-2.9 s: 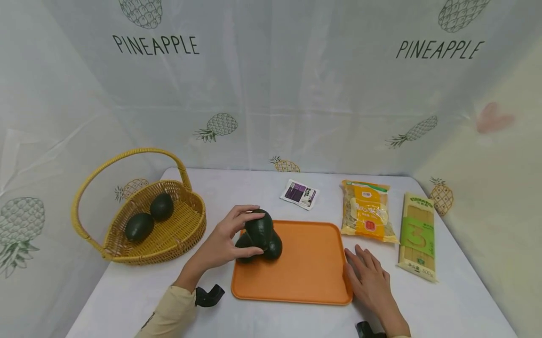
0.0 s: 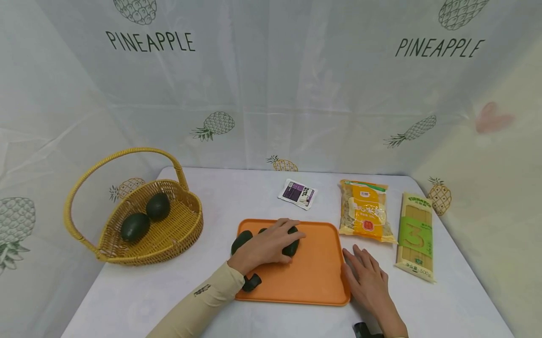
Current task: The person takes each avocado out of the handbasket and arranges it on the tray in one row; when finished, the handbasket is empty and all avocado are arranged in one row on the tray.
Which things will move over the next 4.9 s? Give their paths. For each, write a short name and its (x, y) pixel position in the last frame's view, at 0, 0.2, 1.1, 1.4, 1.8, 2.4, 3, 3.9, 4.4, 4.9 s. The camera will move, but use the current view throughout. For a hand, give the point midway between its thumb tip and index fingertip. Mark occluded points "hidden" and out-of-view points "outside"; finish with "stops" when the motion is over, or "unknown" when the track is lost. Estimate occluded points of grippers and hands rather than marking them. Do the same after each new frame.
left hand: (302, 253) (301, 251) (293, 229) (292, 230) (279, 224) (253, 220) (224, 214) (194, 211) (176, 209) (164, 211)

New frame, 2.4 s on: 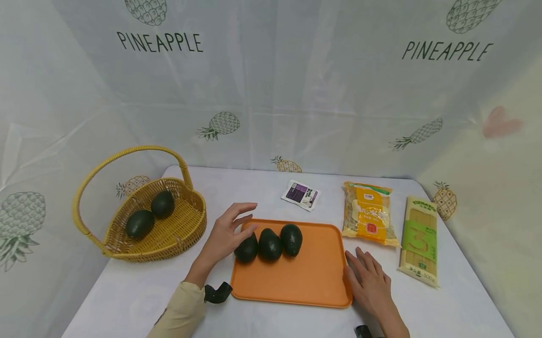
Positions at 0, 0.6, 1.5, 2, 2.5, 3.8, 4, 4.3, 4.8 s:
left hand: (257, 220) (228, 213) (198, 209) (181, 207) (169, 209) (151, 221) stops

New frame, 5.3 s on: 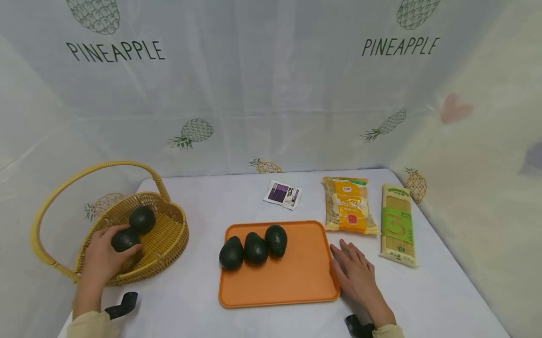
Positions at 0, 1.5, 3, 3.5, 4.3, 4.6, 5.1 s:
dark green avocado: (124, 241) (139, 214) (198, 210) (214, 212) (243, 219) (251, 220) (264, 223)
left hand: (128, 239) (134, 224) (195, 220) (214, 222) (245, 230) (254, 231) (269, 235)

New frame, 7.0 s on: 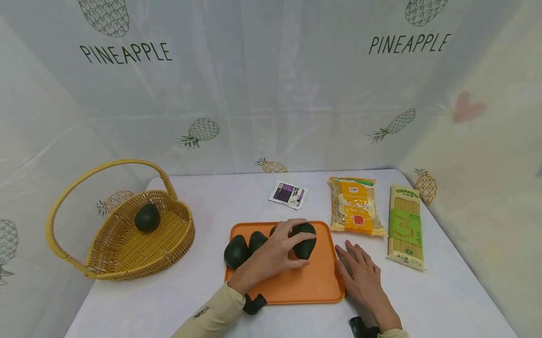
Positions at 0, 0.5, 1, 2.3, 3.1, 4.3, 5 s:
left hand: (314, 253) (319, 253) (319, 254) (314, 250) (302, 234) (217, 210) (177, 198)

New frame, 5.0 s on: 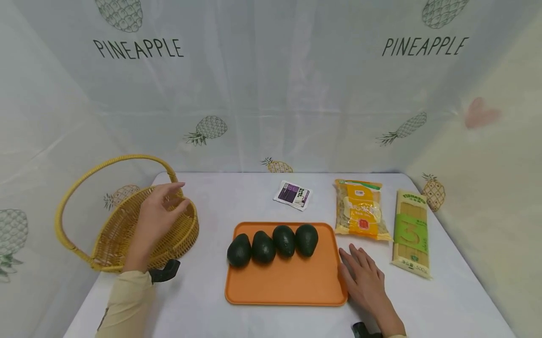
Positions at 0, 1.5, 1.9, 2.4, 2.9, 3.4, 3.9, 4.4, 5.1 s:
dark green avocado: hidden (152, 212) (157, 214) (157, 214) (157, 206) (159, 196) (163, 197) (169, 200) (183, 201)
left hand: (183, 195) (158, 209) (159, 216) (161, 215) (163, 205) (159, 197) (161, 202) (165, 209) (180, 213)

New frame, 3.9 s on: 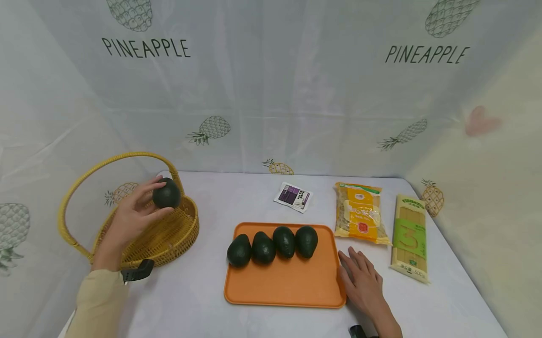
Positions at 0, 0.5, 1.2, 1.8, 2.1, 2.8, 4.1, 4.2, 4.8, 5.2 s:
dark green avocado: (166, 194) (172, 198) (186, 199) (208, 201) (219, 200) (252, 206) (302, 228) (307, 232) (330, 240) (333, 242)
left hand: (163, 200) (168, 207) (183, 211) (206, 214) (218, 214) (255, 218) (312, 241) (317, 243) (340, 253) (343, 255)

